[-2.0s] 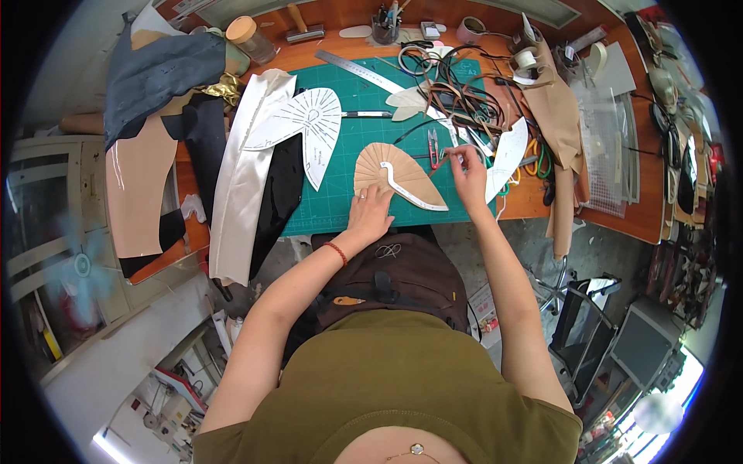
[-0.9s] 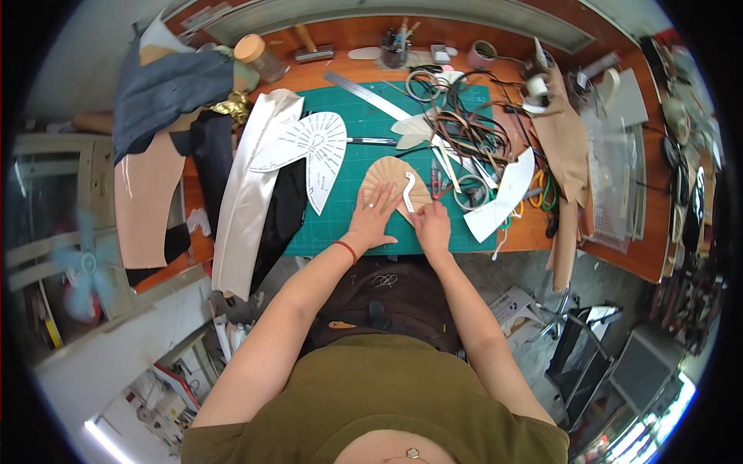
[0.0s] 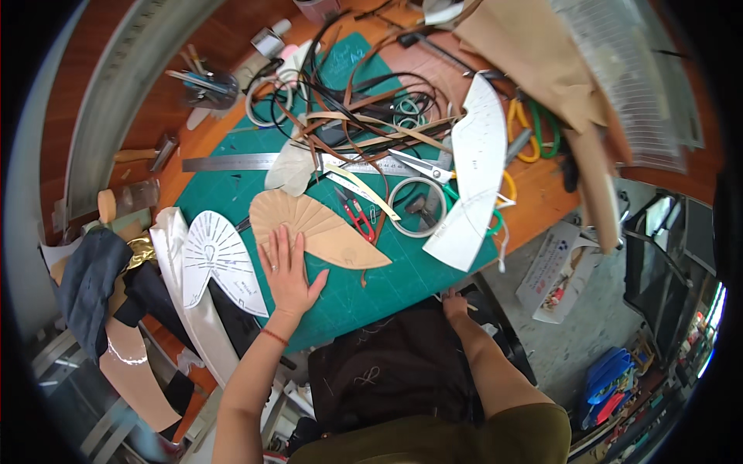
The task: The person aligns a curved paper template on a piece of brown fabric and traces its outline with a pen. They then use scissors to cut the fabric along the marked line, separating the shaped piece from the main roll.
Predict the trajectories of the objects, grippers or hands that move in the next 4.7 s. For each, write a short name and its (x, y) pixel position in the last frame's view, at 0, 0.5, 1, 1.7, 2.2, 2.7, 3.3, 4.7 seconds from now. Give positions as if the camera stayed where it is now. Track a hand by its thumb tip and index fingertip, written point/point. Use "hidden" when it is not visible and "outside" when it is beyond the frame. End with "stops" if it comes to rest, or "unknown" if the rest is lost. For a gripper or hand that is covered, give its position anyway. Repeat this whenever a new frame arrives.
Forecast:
curved white paper strip template: hidden hidden hidden (471, 224) (399, 282) (389, 282) (377, 282) (313, 297)
pleated tan V-shaped piece: (302, 223) (290, 231) (299, 228) (286, 227) (281, 237) (265, 212) (240, 197) (240, 197)
left hand: (326, 270)/(298, 234) (334, 285)/(301, 245) (339, 277)/(315, 244) (303, 250)/(279, 242) (299, 255)/(280, 251) (282, 230)/(262, 224) (282, 237)/(268, 230) (299, 247)/(328, 260)
right hand: (446, 301)/(448, 299) (457, 262)/(458, 260) (474, 215)/(474, 212) (486, 238)/(487, 235) (414, 269)/(404, 261) (363, 205)/(360, 198) (387, 277)/(400, 275) (390, 273)/(386, 262)

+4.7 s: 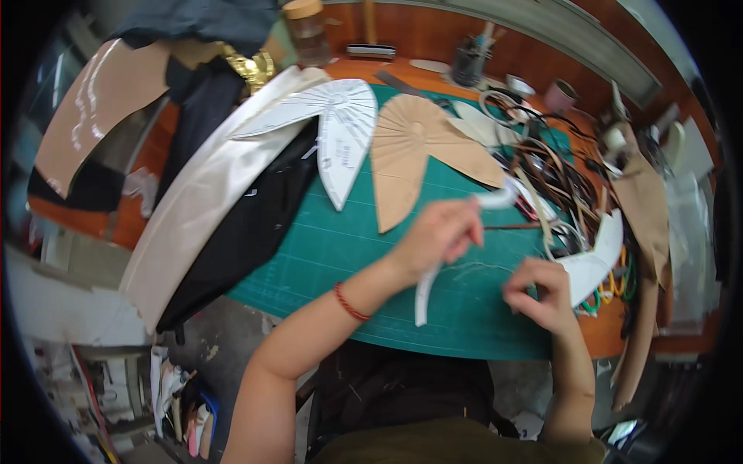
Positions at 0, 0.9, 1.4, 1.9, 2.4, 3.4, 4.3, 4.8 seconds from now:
curved white paper strip template: (439, 258) (403, 214) (485, 305) (488, 260) (436, 272) (431, 275) (435, 276) (430, 272)
left hand: (471, 202)/(472, 243) (413, 156)/(430, 185) (491, 308)/(469, 328) (349, 370)/(347, 375) (339, 375)/(341, 353) (335, 331)/(339, 321) outside/(478, 458) (483, 462)/(526, 439)
right hand: (506, 303)/(510, 291) (625, 328)/(630, 322) (562, 326)/(567, 307) (535, 291)/(529, 299) (482, 296)/(487, 266) (484, 302)/(482, 268) stops

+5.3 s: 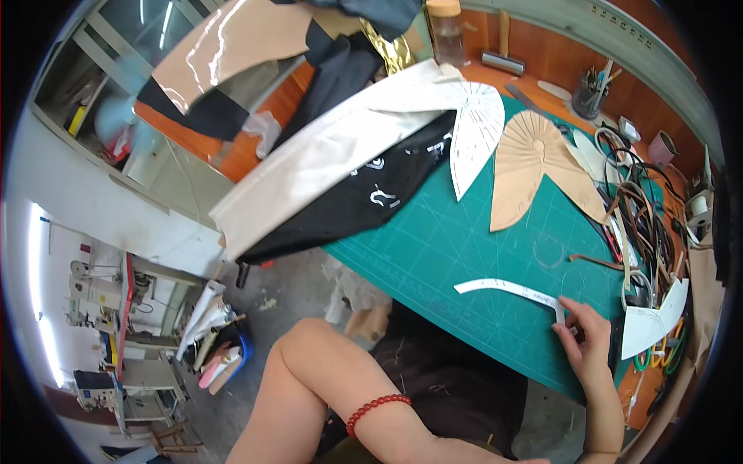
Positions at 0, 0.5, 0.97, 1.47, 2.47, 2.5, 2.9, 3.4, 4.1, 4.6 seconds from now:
curved white paper strip template: (517, 289) (516, 289) (516, 289) (516, 291) (533, 233) (525, 228) (511, 216) (520, 217) (513, 215) (507, 211)
glossy beige patent leather piece: (226, 46) (226, 46) (235, 34) (200, 14) hidden hidden hidden hidden hidden hidden
crumpled translucent plastic sheet: (348, 290) (348, 290) (348, 290) (348, 290) (348, 290) (348, 290) (348, 290) (348, 290) (349, 272) (334, 276)
left hand: (571, 463)/outside (447, 261)/(489, 246) (214, 84)/(226, 41) (184, 21)/(190, 39) (318, 332)/(310, 307) (324, 335)/(316, 310) (388, 330)/(380, 326) (397, 316)/(396, 306) (371, 294)/(372, 292) (328, 278)/(321, 286)
right hand: (557, 328)/(563, 300) (556, 329)/(563, 303) (556, 328)/(562, 302) (558, 327)/(563, 302) (570, 291)/(561, 273) (563, 284)/(553, 266) (540, 264)/(534, 241) (544, 268)/(541, 243) (541, 263)/(540, 241) (535, 263)/(540, 240)

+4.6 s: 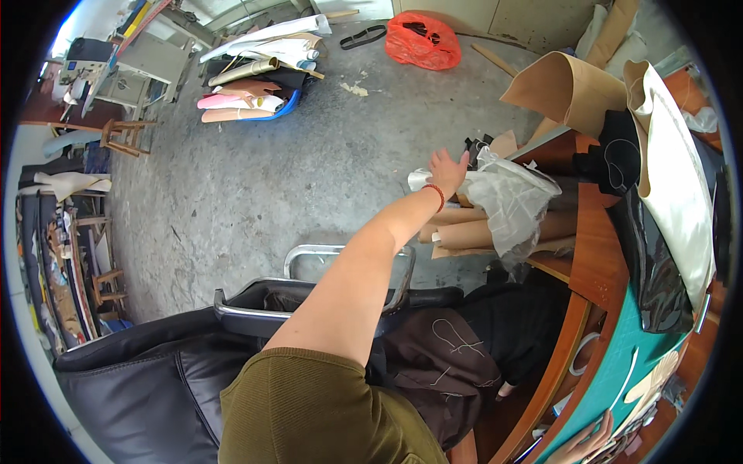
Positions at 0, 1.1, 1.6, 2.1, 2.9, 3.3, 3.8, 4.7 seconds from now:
curved white paper strip template: (627, 380) (614, 375) (615, 370) (608, 379) (636, 382) (630, 380) (642, 380) (644, 379)
crumpled translucent plastic sheet: (511, 203) (525, 256) stops
left hand: (462, 158)/(444, 151) (478, 188)/(461, 173) (474, 341)/(499, 316) (431, 381)/(467, 363) stops
right hand: (596, 423)/(607, 413) (591, 416)/(610, 410) (597, 401)/(605, 401) (599, 404)/(604, 405) (606, 413)/(623, 404) (599, 414)/(625, 400) (611, 410)/(626, 397) (602, 413)/(629, 398)

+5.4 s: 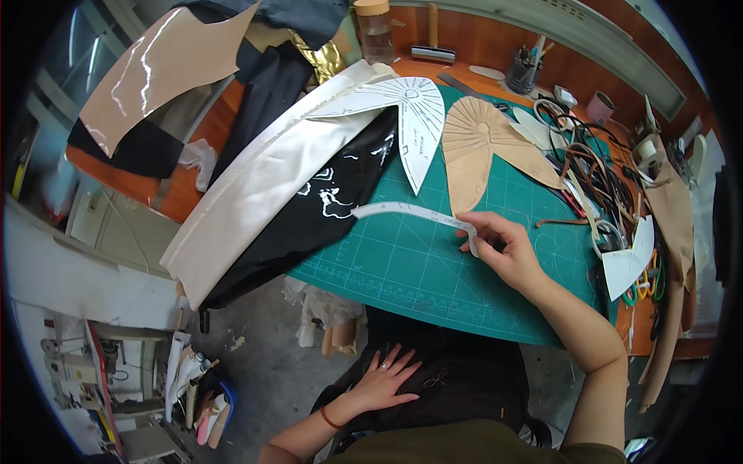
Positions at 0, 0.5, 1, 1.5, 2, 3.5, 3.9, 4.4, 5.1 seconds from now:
curved white paper strip template: (423, 212) (407, 232) (401, 259) (401, 256) (399, 256) (403, 239) (402, 239) (405, 243) (407, 244)
dark blue-grey leather piece: (290, 14) (290, 14) (290, 14) outside outside outside stops
metallic gold leather piece: (320, 58) (320, 58) (320, 58) (320, 58) (320, 58) (292, 3) outside (308, 8) (322, 42)
khaki-brown fabric sheet: hidden (278, 18) (278, 18) (278, 18) (278, 18) outside (294, 12) (329, 21) (329, 21)
left hand: (416, 397)/(418, 362) (398, 402)/(412, 362) (264, 60)/(264, 44) outside outside (330, 39)/(333, 36) (299, 53)/(305, 49) (346, 60)/(340, 38) (345, 70)/(348, 63)
right hand: (477, 242)/(460, 218) (462, 251)/(450, 248) (452, 278)/(441, 263) (453, 278)/(441, 261) (451, 276)/(440, 261) (450, 271)/(438, 251) (448, 271)/(437, 251) (452, 273)/(438, 256) (464, 268)/(446, 253)

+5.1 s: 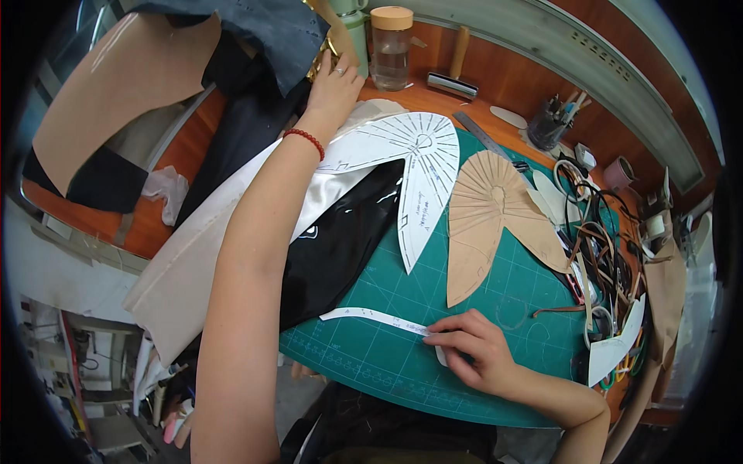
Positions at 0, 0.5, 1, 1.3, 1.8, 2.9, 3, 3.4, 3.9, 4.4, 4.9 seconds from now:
dark blue-grey leather piece: (261, 29) (279, 54) (268, 63) (275, 41) hidden outside outside outside outside outside outside
metallic gold leather piece: (325, 52) (318, 42) (303, 48) (304, 40) (276, 50) outside outside outside outside outside hidden
khaki-brown fabric sheet: (337, 29) (337, 29) (335, 30) (378, 22) outside outside outside outside outside outside outside
matte peach leather sheet: hidden hidden hidden hidden (280, 27) outside outside outside outside hidden hidden
left hand: (347, 89)/(351, 80) (340, 72)/(345, 77) (314, 65)/(323, 68) (297, 52)/(309, 54) (214, 16)/(216, 16) outside outside outside outside unknown
right hand: (449, 352)/(433, 340) (416, 92)/(406, 79) (342, 47)/(360, 42) outside outside (361, 4)/(351, 7) outside/(353, 1) outside outside outside unknown

